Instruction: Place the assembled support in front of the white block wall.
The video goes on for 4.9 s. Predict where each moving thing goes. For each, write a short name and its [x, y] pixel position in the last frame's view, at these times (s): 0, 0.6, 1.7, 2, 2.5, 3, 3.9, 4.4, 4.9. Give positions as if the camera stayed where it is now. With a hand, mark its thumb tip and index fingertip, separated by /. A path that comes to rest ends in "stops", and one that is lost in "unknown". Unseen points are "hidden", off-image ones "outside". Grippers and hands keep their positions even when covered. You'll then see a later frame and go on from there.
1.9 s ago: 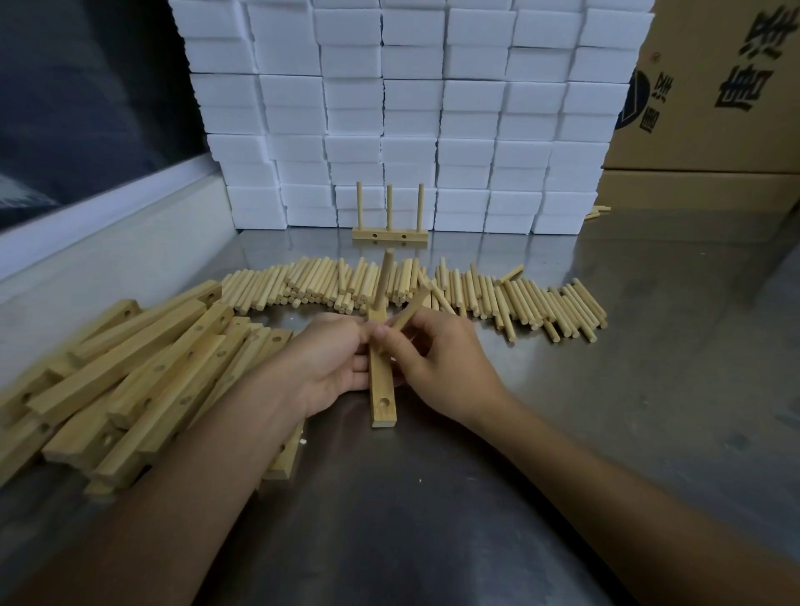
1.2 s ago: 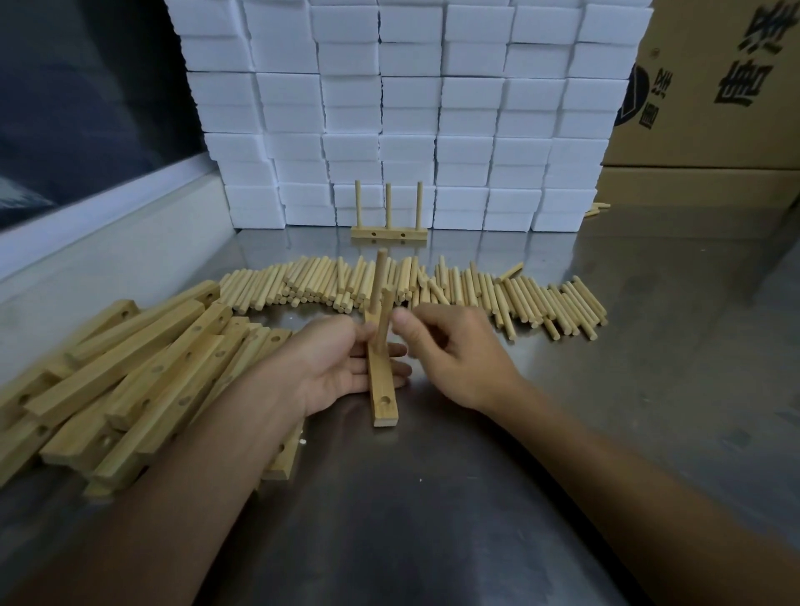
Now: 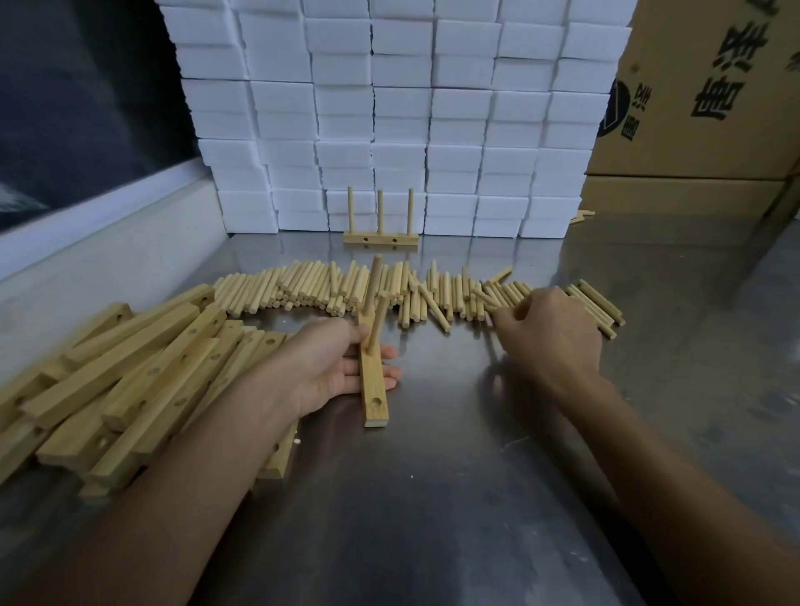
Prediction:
wooden base bar with upright peg: [372, 372] [371, 373] [369, 361] [369, 360] [369, 361] [368, 366] [370, 367] [370, 364] [373, 349]
round wooden dowel: [376, 324] [376, 325] [368, 312] [366, 313] [366, 313] [367, 317] [371, 320] [372, 320] [377, 301]
round wooden dowel: [490, 302] [493, 321] [497, 294] [520, 307] [524, 279] [425, 346] [395, 351] [389, 355] [418, 317]
right hand: [510, 310]/[517, 335] [529, 274]/[511, 295] [501, 303]/[495, 296] [507, 326]/[509, 310] [497, 301]/[486, 300] [401, 359]/[395, 365] [375, 373]/[383, 374] [372, 374]/[392, 383] [398, 337]/[410, 358]

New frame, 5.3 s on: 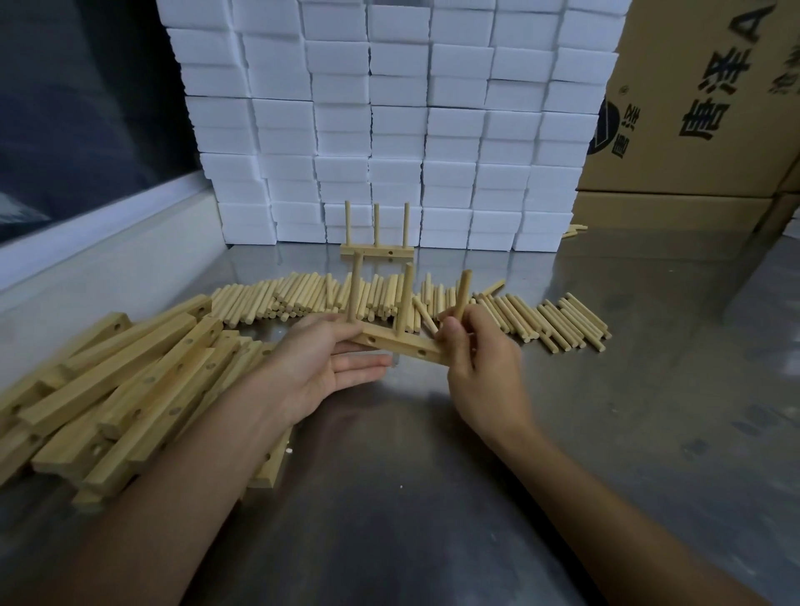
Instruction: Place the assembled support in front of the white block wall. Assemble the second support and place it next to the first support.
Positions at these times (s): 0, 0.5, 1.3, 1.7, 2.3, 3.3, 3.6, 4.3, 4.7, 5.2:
wooden base bar with upright peg: [400, 344] [393, 334] [400, 264] [379, 259] [381, 256] [373, 254] stops
round wooden dowel: [404, 299] [403, 294] [414, 227] [380, 230] [386, 231] [380, 227] stops
round wooden dowel: [461, 300] [456, 303] [455, 233] [412, 225] [416, 228] [408, 225] stops
left hand: [364, 329]/[366, 322] [358, 319]/[354, 305] [387, 350]/[391, 355] [374, 340]/[374, 344] [381, 348]/[381, 349] [383, 349]/[382, 349] [381, 348]/[382, 348] [376, 344]/[376, 348] [334, 344]/[322, 337] [347, 358]/[344, 358]
right hand: [448, 321]/[443, 335] [432, 337]/[433, 343] [445, 264]/[442, 272] [412, 250]/[416, 255] [419, 254]/[424, 254] [404, 254]/[410, 252] [407, 253]/[407, 251] [400, 238]/[400, 247] [431, 299]/[430, 310] [435, 304]/[434, 312]

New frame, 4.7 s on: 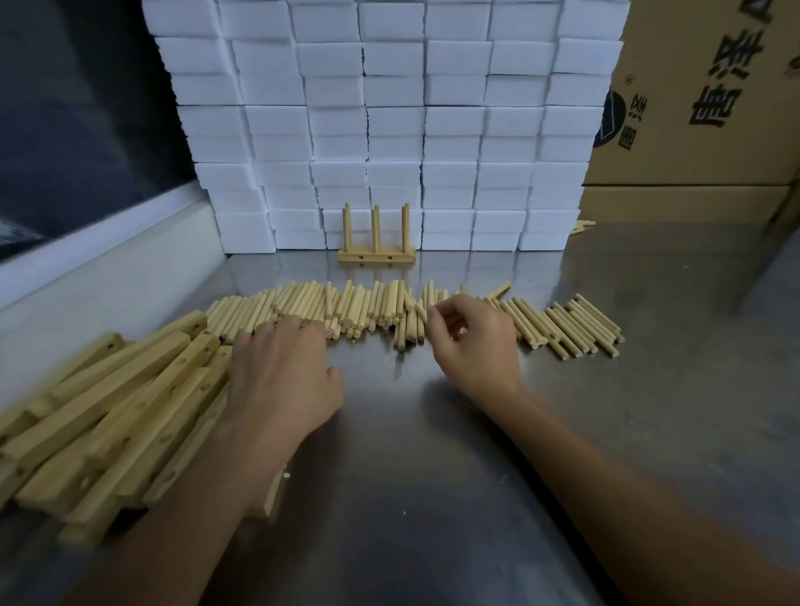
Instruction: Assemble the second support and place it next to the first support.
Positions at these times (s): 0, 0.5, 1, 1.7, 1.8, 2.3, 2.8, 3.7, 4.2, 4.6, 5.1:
wooden base bar with holes: hidden hidden [358, 382] [364, 365] [361, 362] [353, 371] [345, 365] [350, 369] stops
round wooden dowel: hidden hidden [426, 323] [426, 323] [426, 323] [426, 323] [426, 323] [426, 323] [425, 359] [425, 317] [420, 334]
left hand: [333, 357]/[319, 351] [346, 372]/[343, 372] [342, 311]/[347, 300] [355, 329]/[357, 312] [348, 329]/[351, 312] [350, 330]/[372, 335] [343, 333]/[361, 332] [352, 331]/[368, 335] stops
right hand: [433, 308]/[432, 318] [437, 312]/[436, 320] [377, 336]/[380, 337] [370, 341]/[366, 320] [375, 344]/[365, 319] [363, 348]/[349, 316] [446, 314]/[459, 309] [439, 321]/[450, 325] [417, 343]/[437, 345] [436, 318]/[441, 334] [402, 317]/[431, 334]

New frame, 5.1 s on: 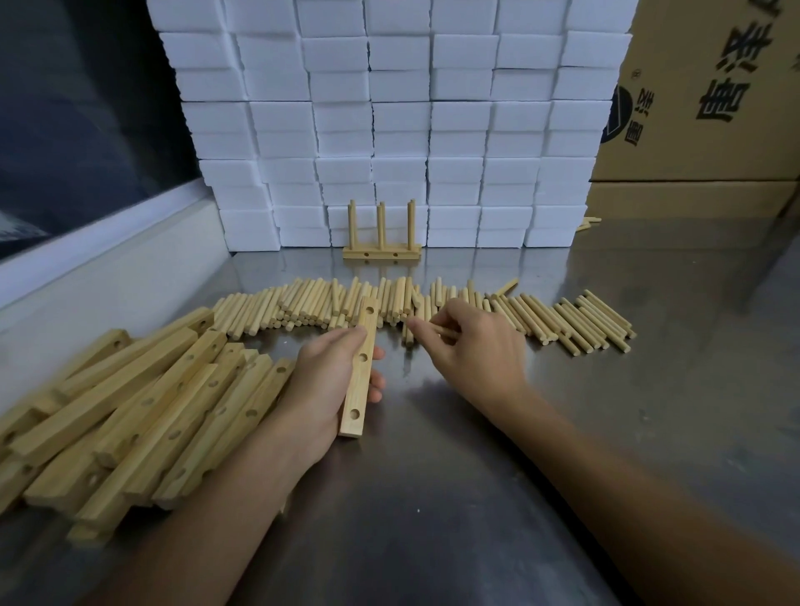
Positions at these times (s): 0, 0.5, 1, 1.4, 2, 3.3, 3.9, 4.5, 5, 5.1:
wooden base bar with holes: [359, 367] [360, 367] [360, 362] [360, 363] [372, 367] [375, 375] [380, 383] [382, 385] [380, 383] [374, 379]
round wooden dowel: [435, 329] [441, 310] [423, 306] [442, 307] [414, 323] [424, 300] [417, 301] [426, 308] [428, 306] [411, 305]
left hand: [361, 328]/[376, 334] [361, 327]/[376, 331] [359, 322]/[371, 323] [360, 323]/[374, 323] [393, 327]/[385, 302] [382, 343]/[387, 325] [383, 347]/[400, 355] [388, 347]/[405, 352] [384, 344]/[396, 346] [382, 341]/[394, 341]
right hand: [412, 313]/[441, 331] [437, 310]/[431, 302] [434, 314]/[439, 311] [431, 300]/[427, 283] [407, 319]/[406, 314] [412, 307]/[416, 297] [403, 307]/[415, 316] [403, 316]/[426, 328] [408, 316]/[408, 316] [396, 325]/[404, 311]

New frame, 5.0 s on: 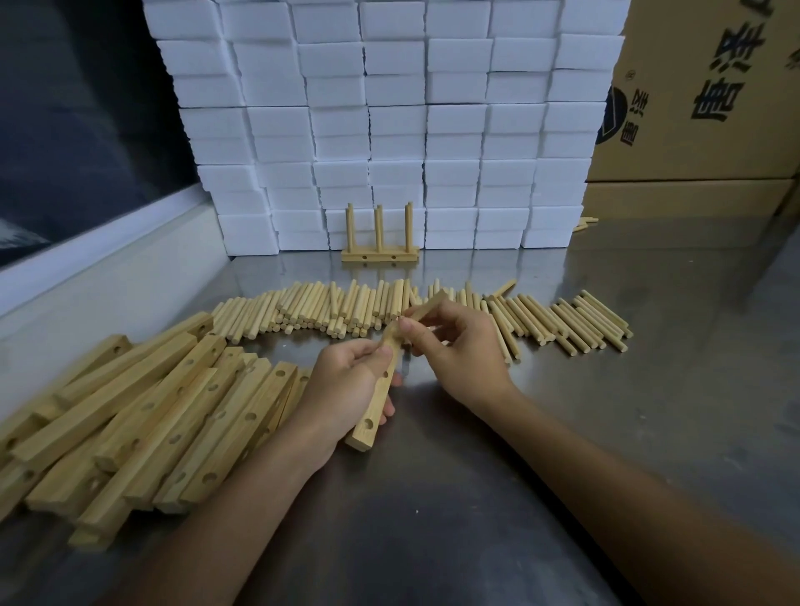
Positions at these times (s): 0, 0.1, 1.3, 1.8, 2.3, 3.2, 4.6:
wooden base bar with holes: [379, 385] [373, 381] [354, 371] [356, 372] [355, 373] [354, 374] [368, 384]
round wooden dowel: [424, 309] [408, 307] [361, 290] [367, 292] [368, 294] [367, 293] [383, 293]
round wooden dowel: hidden hidden hidden hidden [478, 317] [477, 308] [380, 324]
left hand: [383, 346]/[395, 348] [380, 343]/[392, 343] [358, 337]/[371, 336] [360, 336]/[371, 333] [360, 338]/[370, 332] [358, 336]/[370, 332] [361, 348]/[385, 350]
right hand: [406, 319]/[406, 318] [394, 327]/[401, 314] [445, 329]/[455, 332] [472, 327]/[478, 344] [516, 299]/[506, 305] [476, 303]/[463, 320] [369, 332]/[382, 352]

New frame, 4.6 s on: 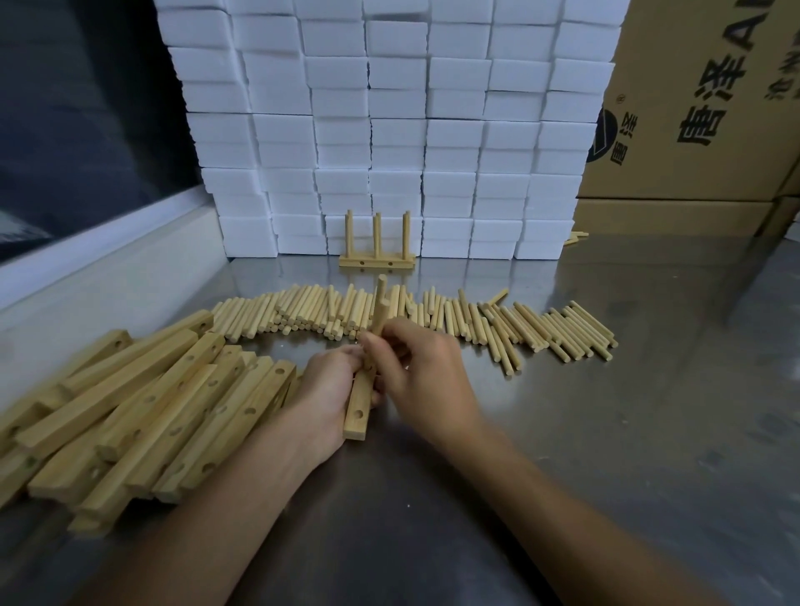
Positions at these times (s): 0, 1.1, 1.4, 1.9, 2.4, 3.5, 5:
right hand: [367, 333]/[378, 353] [369, 332]/[381, 354] [367, 335]/[377, 355] [362, 333]/[381, 351] [369, 332]/[379, 356] [488, 344]/[499, 348] [446, 320]/[444, 315]

